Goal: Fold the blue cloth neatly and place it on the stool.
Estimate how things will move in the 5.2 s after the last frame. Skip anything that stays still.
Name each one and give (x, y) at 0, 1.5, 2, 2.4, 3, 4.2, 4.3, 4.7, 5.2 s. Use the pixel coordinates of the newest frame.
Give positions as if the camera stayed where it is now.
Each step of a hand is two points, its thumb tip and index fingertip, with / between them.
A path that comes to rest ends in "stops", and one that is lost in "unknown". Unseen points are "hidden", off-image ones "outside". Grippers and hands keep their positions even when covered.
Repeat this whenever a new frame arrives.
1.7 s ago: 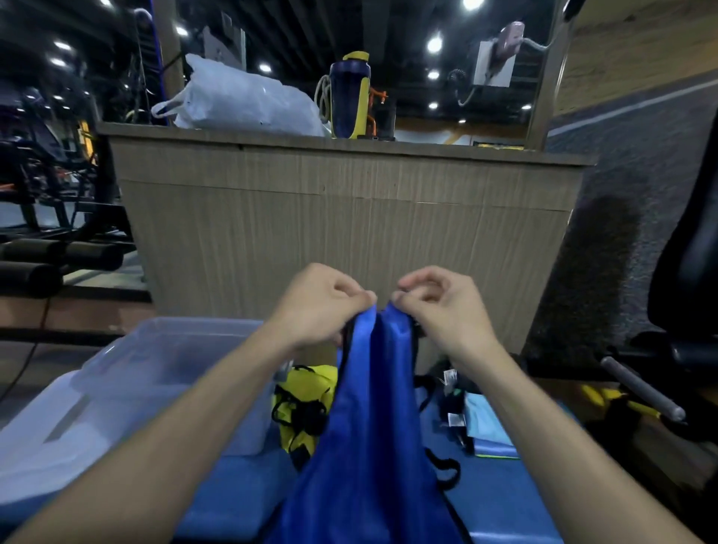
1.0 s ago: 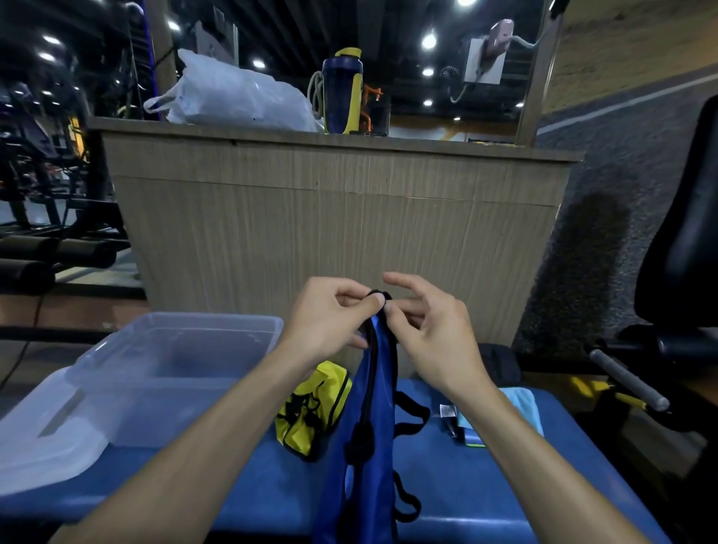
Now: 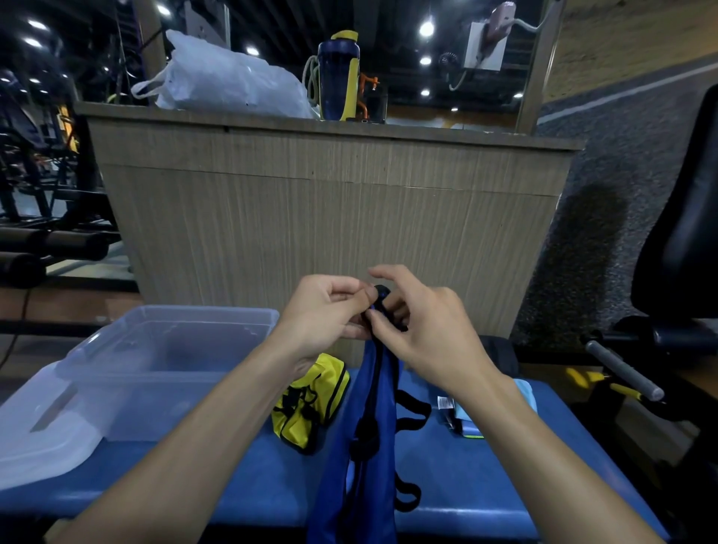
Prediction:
blue vest with black trim: (361, 443) (364, 389) (340, 393) (347, 394) (349, 404) (360, 405) (364, 397) (373, 431) (383, 431)
left hand: (371, 292)/(379, 297) (246, 249)/(246, 264) (235, 251)/(242, 260) (232, 255)/(239, 265) (237, 259)/(243, 271) (251, 263)/(249, 288) (239, 256)/(237, 285) (365, 288)/(365, 303) (385, 282)/(387, 302)
right hand: (370, 313)/(369, 270) (511, 291)/(505, 279) (486, 308)/(488, 307) (481, 300)/(478, 310) (488, 295)/(496, 322) (506, 297)/(511, 322) (526, 285)/(522, 307) (410, 290)/(415, 316) (399, 281)/(396, 304)

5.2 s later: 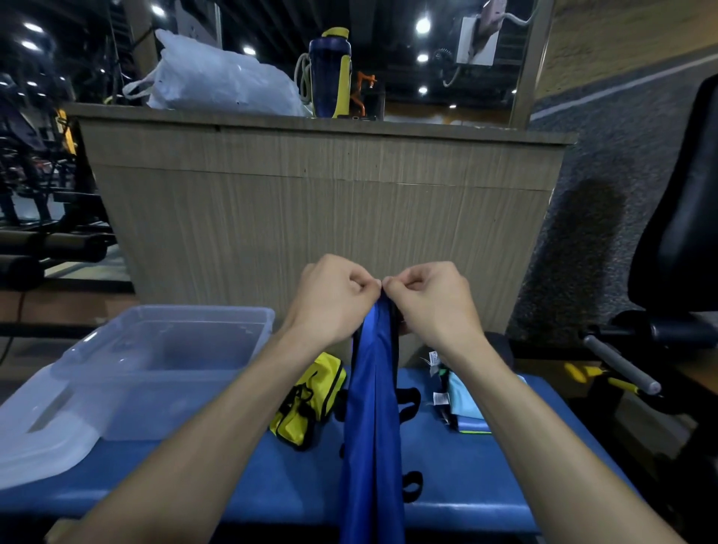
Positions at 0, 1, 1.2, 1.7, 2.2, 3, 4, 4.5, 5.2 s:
blue vest with black trim: (372, 426) (436, 386) (450, 387) (464, 420) (419, 386) (442, 411) (637, 410) (379, 428) (353, 473)
left hand: (374, 278)/(377, 298) (348, 296)/(352, 282) (380, 313)/(379, 268) (454, 412)/(457, 374) (361, 263)/(365, 247) (413, 228)/(380, 241) (603, 260)/(552, 296) (290, 369)/(304, 358) (350, 449)/(358, 429)
right hand: (388, 277)/(385, 300) (467, 256)/(450, 262) (474, 247)/(453, 256) (480, 237)/(458, 236) (483, 256)/(475, 242) (529, 283)/(520, 263) (706, 276)/(693, 258) (347, 327)/(336, 327) (297, 368)/(288, 357)

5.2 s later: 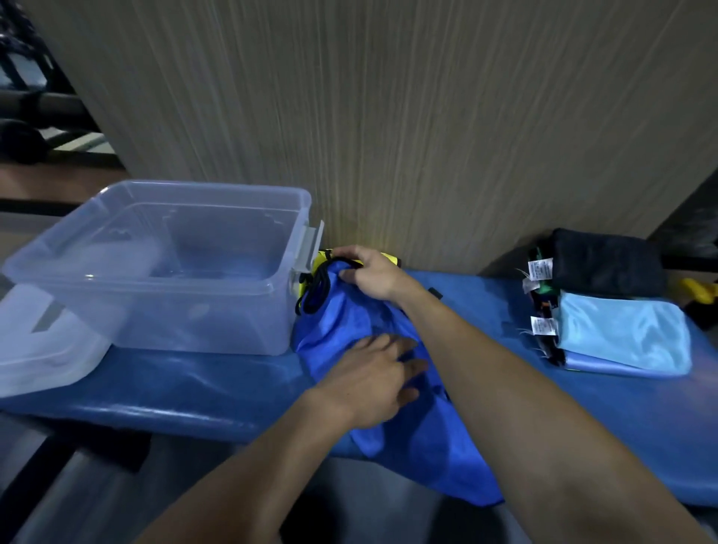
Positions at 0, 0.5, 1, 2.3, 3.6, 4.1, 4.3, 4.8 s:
blue vest with black trim: (421, 409) (432, 423) (441, 421) (473, 404) (465, 406) (533, 417) (601, 445) (553, 433)
left hand: (419, 384)/(428, 357) (457, 395)/(463, 366) (492, 372)/(456, 365) (494, 360)/(486, 332) (544, 406)/(539, 383) (557, 432)/(554, 387) (552, 447)/(552, 402) (417, 354)/(409, 347)
right hand: (344, 273)/(332, 257) (454, 337)/(439, 331) (534, 443)/(549, 413) (685, 428)/(696, 414) (677, 425)/outside outside outside outside

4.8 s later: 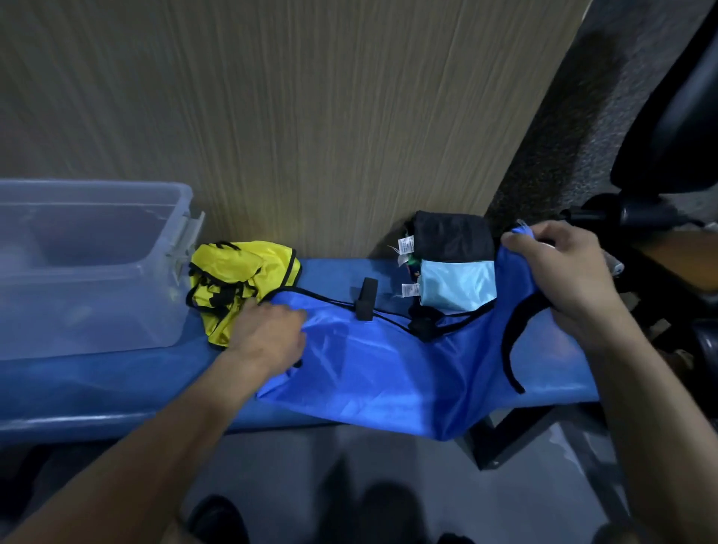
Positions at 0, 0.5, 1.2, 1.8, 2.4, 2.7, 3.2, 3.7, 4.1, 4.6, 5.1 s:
blue vest with black trim: (404, 365) (397, 377) (399, 368) (360, 364) (309, 365) (311, 364) (320, 366) (325, 355) stops
left hand: (302, 324)/(297, 320) (420, 367)/(412, 330) (419, 304)/(418, 283) (352, 356)/(329, 355) (234, 339)/(219, 345) (246, 317)/(250, 319) (271, 285)/(245, 310) (256, 301)/(243, 293) (253, 297)/(241, 284) (267, 299)/(262, 270) (324, 443)/(354, 372)
right hand: (504, 232)/(508, 244) (478, 230)/(487, 245) (504, 247)/(517, 265) (373, 233)/(383, 245) (279, 279)/(286, 288) (259, 283)/(274, 293) (313, 316)/(316, 320) (334, 386)/(350, 347) (337, 413)/(331, 394) (397, 393)/(424, 415) (378, 423)/(405, 420)

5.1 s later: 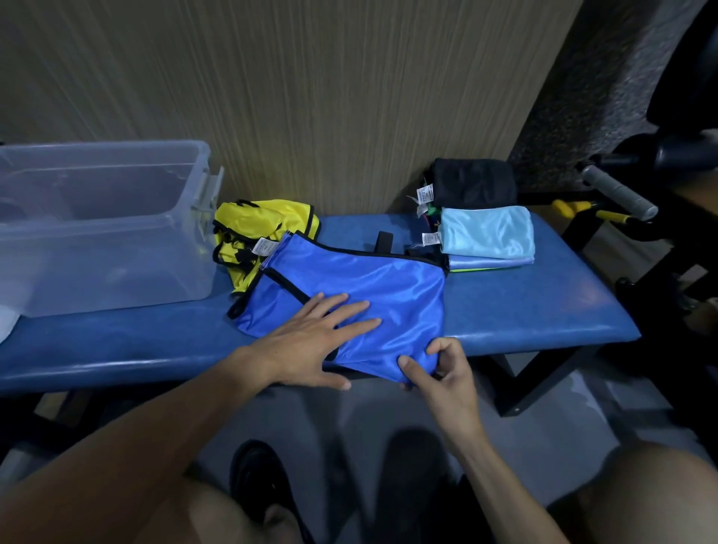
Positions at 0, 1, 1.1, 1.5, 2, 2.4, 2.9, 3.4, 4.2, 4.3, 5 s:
blue vest with black trim: (353, 303) (362, 290) (361, 287) (364, 301) (346, 305) (339, 309) (339, 167) (338, 285) (346, 305) (348, 304) (354, 301)
left hand: (353, 381)/(379, 316) (250, 318)/(290, 287) (247, 312)/(286, 286) (258, 276)/(266, 275) (265, 282)/(269, 280) (263, 297)/(264, 287) (210, 179)/(234, 149) (264, 351)/(269, 325) (339, 215)/(318, 222) (341, 211)/(325, 227) (350, 165)/(333, 171)
right hand: (404, 362)/(430, 359) (450, 311)/(447, 309) (454, 304)/(452, 298) (504, 190)/(493, 196) (411, 231)/(410, 242) (402, 245)/(407, 260) (435, 116)/(434, 116) (434, 286)/(419, 285) (443, 322)/(434, 315) (445, 322)/(435, 315) (417, 289)/(412, 280)

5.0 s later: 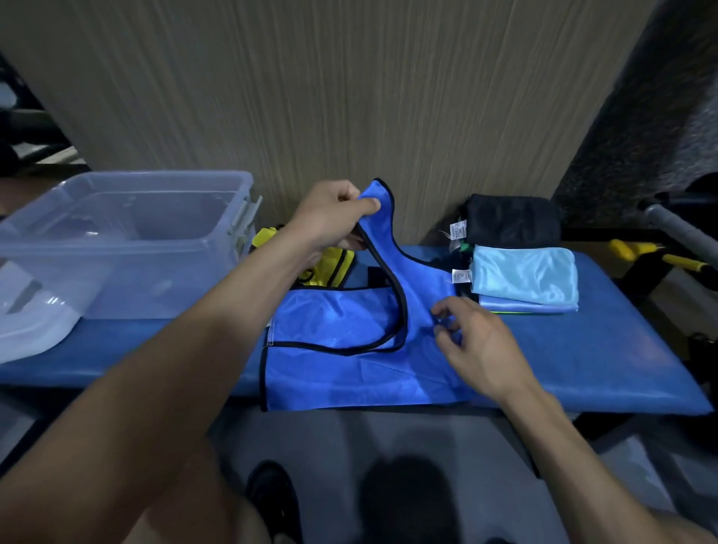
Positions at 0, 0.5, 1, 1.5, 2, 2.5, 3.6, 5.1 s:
blue vest with black trim: (370, 337) (352, 338) (355, 340) (358, 343) (363, 344) (372, 345) (374, 339) (319, 347)
left hand: (377, 202)/(358, 207) (315, 260)/(292, 276) (318, 249)/(299, 264) (302, 278)/(287, 290) (288, 309)/(276, 320) (361, 309)/(354, 297) (392, 337)/(388, 303) (317, 363)/(317, 339)
right hand: (438, 330)/(433, 320) (392, 354)/(382, 332) (401, 353)/(388, 343) (406, 367)/(393, 364) (404, 405)/(396, 397) (452, 335)/(472, 338) (430, 299)/(417, 287) (362, 408)/(329, 363)

